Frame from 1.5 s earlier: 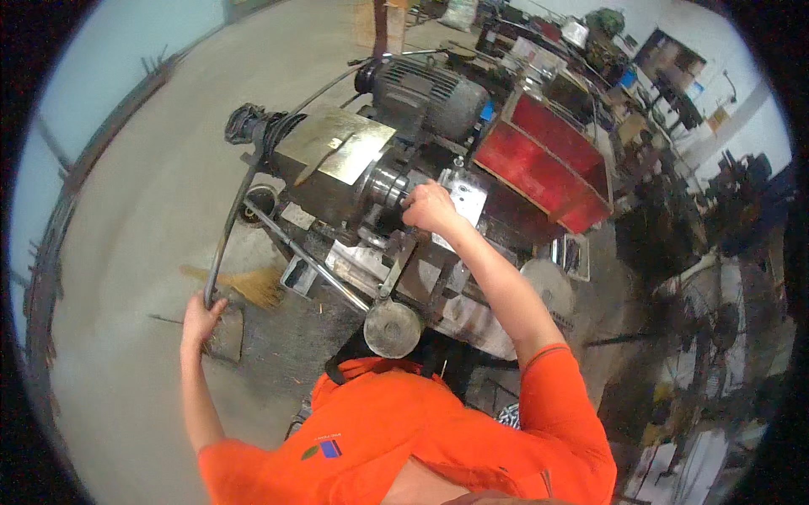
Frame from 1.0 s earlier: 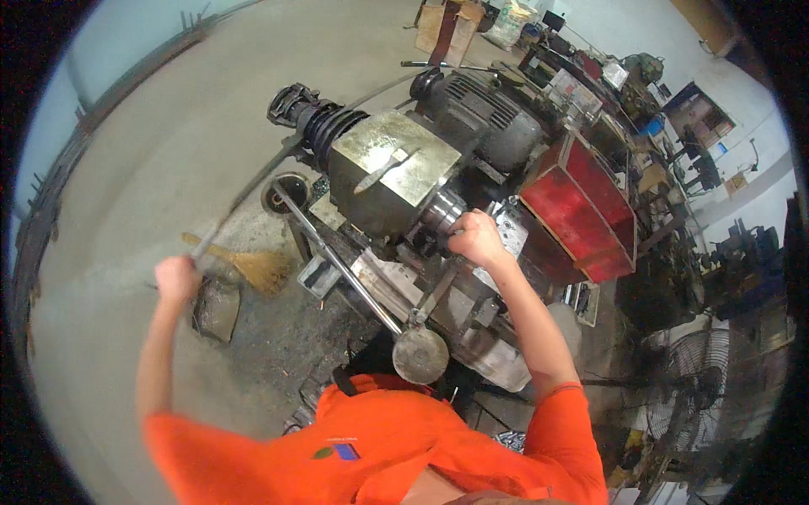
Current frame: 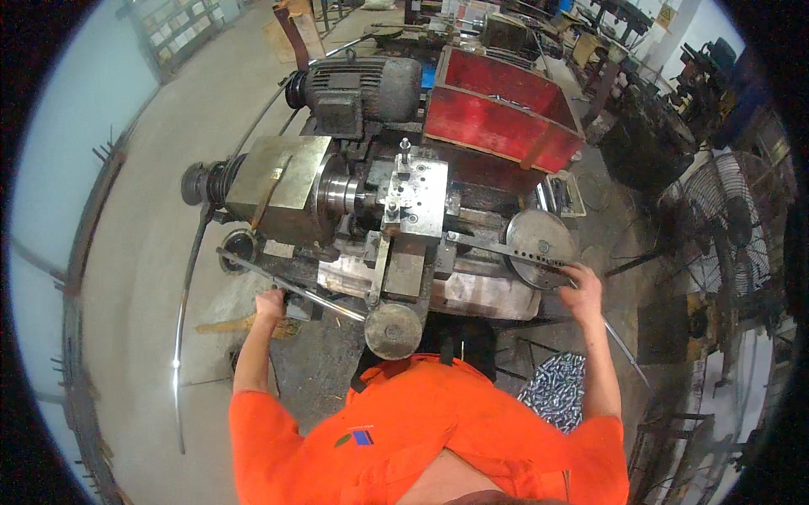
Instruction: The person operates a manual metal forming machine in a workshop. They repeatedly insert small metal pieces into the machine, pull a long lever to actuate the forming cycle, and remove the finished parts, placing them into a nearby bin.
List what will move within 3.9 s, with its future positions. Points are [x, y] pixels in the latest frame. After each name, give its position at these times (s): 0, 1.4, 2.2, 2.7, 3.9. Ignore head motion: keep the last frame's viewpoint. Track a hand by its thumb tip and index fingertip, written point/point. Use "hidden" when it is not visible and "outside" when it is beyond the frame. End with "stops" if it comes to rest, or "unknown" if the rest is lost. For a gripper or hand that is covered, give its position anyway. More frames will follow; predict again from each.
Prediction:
long steel clamping lever: [182, 316] [182, 316] [182, 316] [182, 316] [214, 322]
steel feed lever with large disc: [619, 343] [547, 346] [618, 314] stops
left hand: [283, 305]/[279, 296] [253, 262]/[254, 268] [288, 300]/[275, 301] [298, 313]/[287, 308] [222, 337]/[215, 348]
right hand: [565, 290]/[566, 267] [531, 390]/[535, 381] [562, 339]/[585, 315] [534, 338]/[536, 324] [367, 221]/[369, 209]

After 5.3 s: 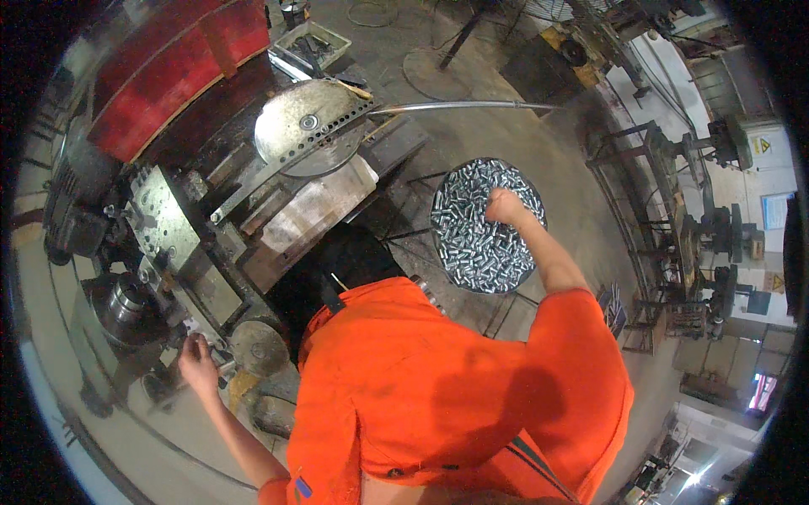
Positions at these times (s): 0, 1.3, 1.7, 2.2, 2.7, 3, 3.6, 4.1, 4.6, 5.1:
long steel clamping lever: [126, 410] [126, 410] [126, 410] [126, 410] [126, 410] [207, 452] [191, 468] stops
steel feed lever with large disc: [468, 105] [468, 105] [468, 105] [468, 105] [468, 105] [468, 105] [468, 105] [468, 105] [466, 107] [439, 176]
small metal sleeve: hidden [281, 235] [249, 274] [226, 278] [150, 261] [149, 265] [155, 258] [148, 267] stops
left hand: [199, 337]/[195, 336] [234, 257]/[238, 257] [235, 274]/[259, 288] [218, 274]/[237, 285] [155, 433]/[147, 423] [228, 469]/[218, 469] [206, 489]/[206, 489] [216, 385]/[210, 389] [216, 383]/[207, 384] [169, 385]/[173, 384]
right hand: [490, 210]/[493, 205] [325, 266]/[285, 244] [286, 300]/[254, 293] [258, 293]/[232, 295] [160, 269]/[157, 261] [158, 275]/[153, 271] [161, 274]/[155, 268] [198, 234]/[171, 226] [445, 114]/[439, 88] [466, 204]/[469, 201]

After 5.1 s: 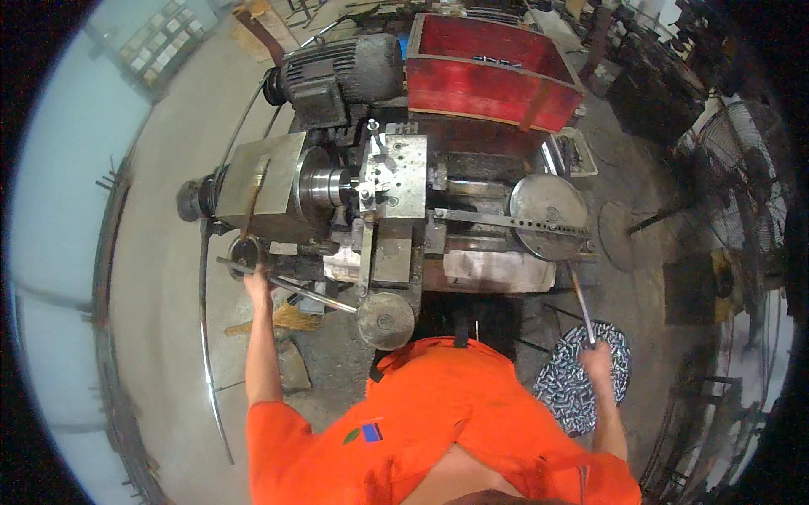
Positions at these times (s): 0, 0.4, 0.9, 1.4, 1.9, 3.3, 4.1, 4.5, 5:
long steel clamping lever: [204, 322] [204, 322] [204, 322] [204, 322] [204, 322] [226, 306] [220, 256] stops
steel feed lever with large disc: [585, 318] [562, 321] [611, 302] [641, 287] stops
small black switch handle: hidden hidden hidden [281, 296] [297, 300] hidden hidden hidden hidden
small metal sleeve: [353, 186] [353, 186] [353, 186] [353, 186] [353, 186] [415, 108] hidden hidden hidden
left hand: [259, 262]/[261, 265] [256, 264]/[254, 261] [256, 264]/[257, 268] [288, 291]/[280, 295] [312, 301]/[302, 298] [240, 331]/[227, 329] [329, 262]/[326, 256] [328, 263]/[323, 259] [322, 262]/[320, 258]
right hand: [583, 353]/[585, 352] [551, 362]/[548, 356] [616, 318]/[625, 309] [583, 303]/[608, 281] [537, 314]/[541, 294] [422, 126]/[421, 111] [611, 334]/[612, 333] [577, 359]/[585, 356] [579, 356]/[589, 352]

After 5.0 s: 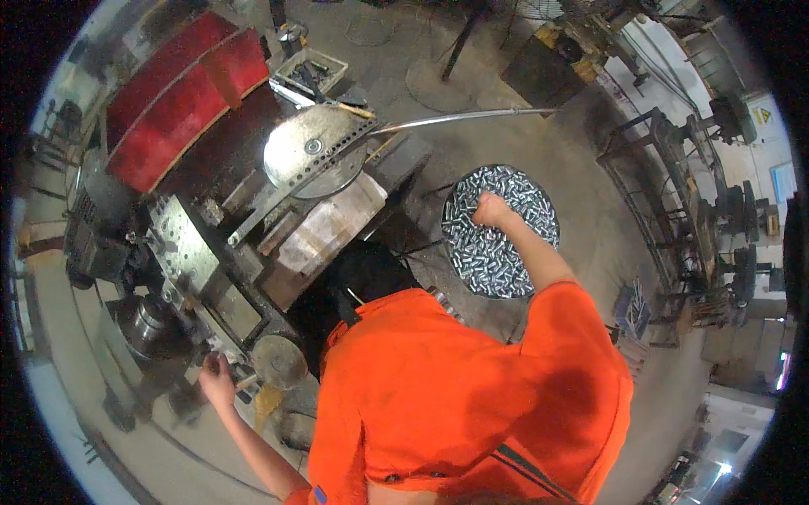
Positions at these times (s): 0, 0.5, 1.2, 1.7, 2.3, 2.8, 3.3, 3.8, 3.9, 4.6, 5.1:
long steel clamping lever: [171, 436] [171, 436] [171, 436] [171, 436] [232, 467] [225, 483] stops
steel feed lever with large disc: [468, 115] [468, 115] [468, 115] [468, 115] [468, 115] [468, 115] [468, 115] [467, 119] [469, 116] [427, 209] [427, 206]
small metal sleeve: hidden [440, 185] [248, 305] [232, 311] [175, 283] [180, 273] [174, 286] stops
left hand: [220, 358]/[217, 356] [215, 357]/[211, 350] [243, 314]/[256, 320] [221, 330]/[238, 333] [257, 479]/[248, 481] [239, 499]/[238, 501] [218, 428]/[213, 428] [239, 397]/[234, 397] [230, 398]/[222, 399] [188, 405]/[199, 406] [189, 407]/[205, 410]
right hand: [478, 214]/[485, 203] [447, 199]/[449, 194] [284, 333]/[270, 329] [252, 337]/[233, 337] [180, 297]/[175, 295] [180, 291]/[179, 288] [195, 265]/[174, 265] [414, 129]/[403, 108] [461, 128]/[454, 105] [463, 248]/[457, 244] [467, 241]/[459, 228]

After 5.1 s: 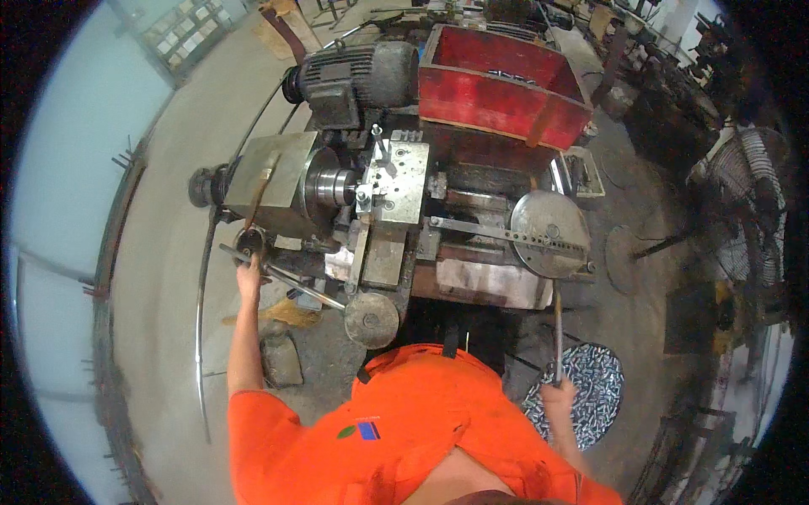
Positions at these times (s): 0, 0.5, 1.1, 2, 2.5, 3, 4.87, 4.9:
long steel clamping lever: [200, 309] [200, 309] [200, 309] [200, 309] [229, 301] [227, 285] [210, 334] [210, 334]
steel feed lever with large disc: [559, 341] [636, 307] [636, 315] stops
small metal sleeve: [358, 188] [358, 188] [358, 188] [343, 188] [374, 179] hidden hidden hidden
left hand: [255, 252]/[260, 267] [248, 258]/[262, 263] [317, 295]/[306, 293] [192, 314]/[198, 323] [239, 329]/[233, 335] [232, 291]/[233, 295] [398, 256]/[421, 285] [396, 256]/[418, 284]
right hand: [550, 388]/[554, 375] [620, 309]/[647, 290] [532, 335]/[537, 319] [345, 207]/[348, 195] [377, 185]/[382, 174] [491, 247]/[485, 223] [435, 310]/[412, 277] [432, 311]/[409, 278]

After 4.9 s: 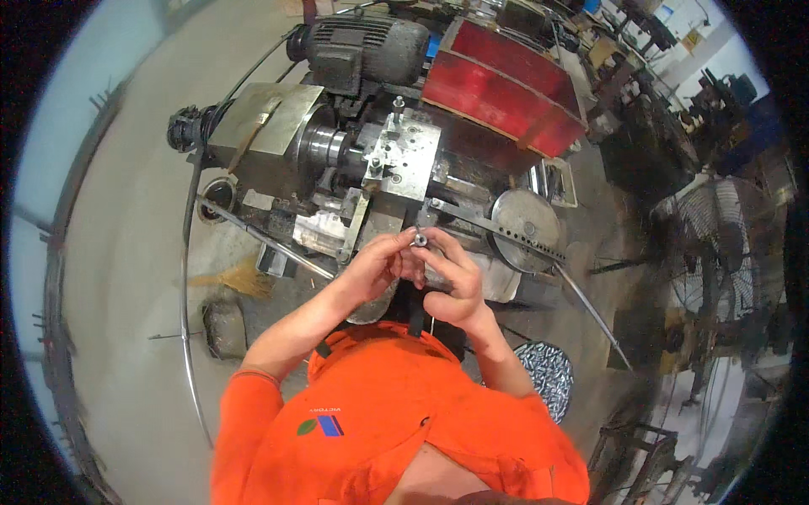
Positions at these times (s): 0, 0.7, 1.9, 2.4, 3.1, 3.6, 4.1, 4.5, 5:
long steel clamping lever: [185, 297] [185, 297] [146, 247] [159, 263] stops
steel feed lever with large disc: [595, 314] [595, 314] [595, 314] [595, 314] [561, 326] [520, 331] [572, 325] [595, 314] [595, 314]
small black switch handle: hidden hidden hidden [249, 260] hidden hidden hidden [241, 248] [270, 266]
small metal sleeve: [420, 240] [363, 156] [365, 159] [353, 157] stops
left hand: [405, 229]/[422, 259] [227, 218]/[221, 211] [145, 269]/[143, 267] [251, 266]/[249, 258] [220, 212]/[228, 220] [234, 216]/[236, 218] [237, 214]/[241, 221] [246, 241]/[241, 243] [283, 268]/[268, 267]
right hand: [434, 288]/[420, 252] [373, 185]/[363, 166] [372, 177]/[361, 160] [537, 276]/[536, 259] [560, 350]/[568, 349] [502, 369]/[501, 353] [570, 339]/[584, 325] [551, 315]/[581, 299] [511, 326]/[517, 311]

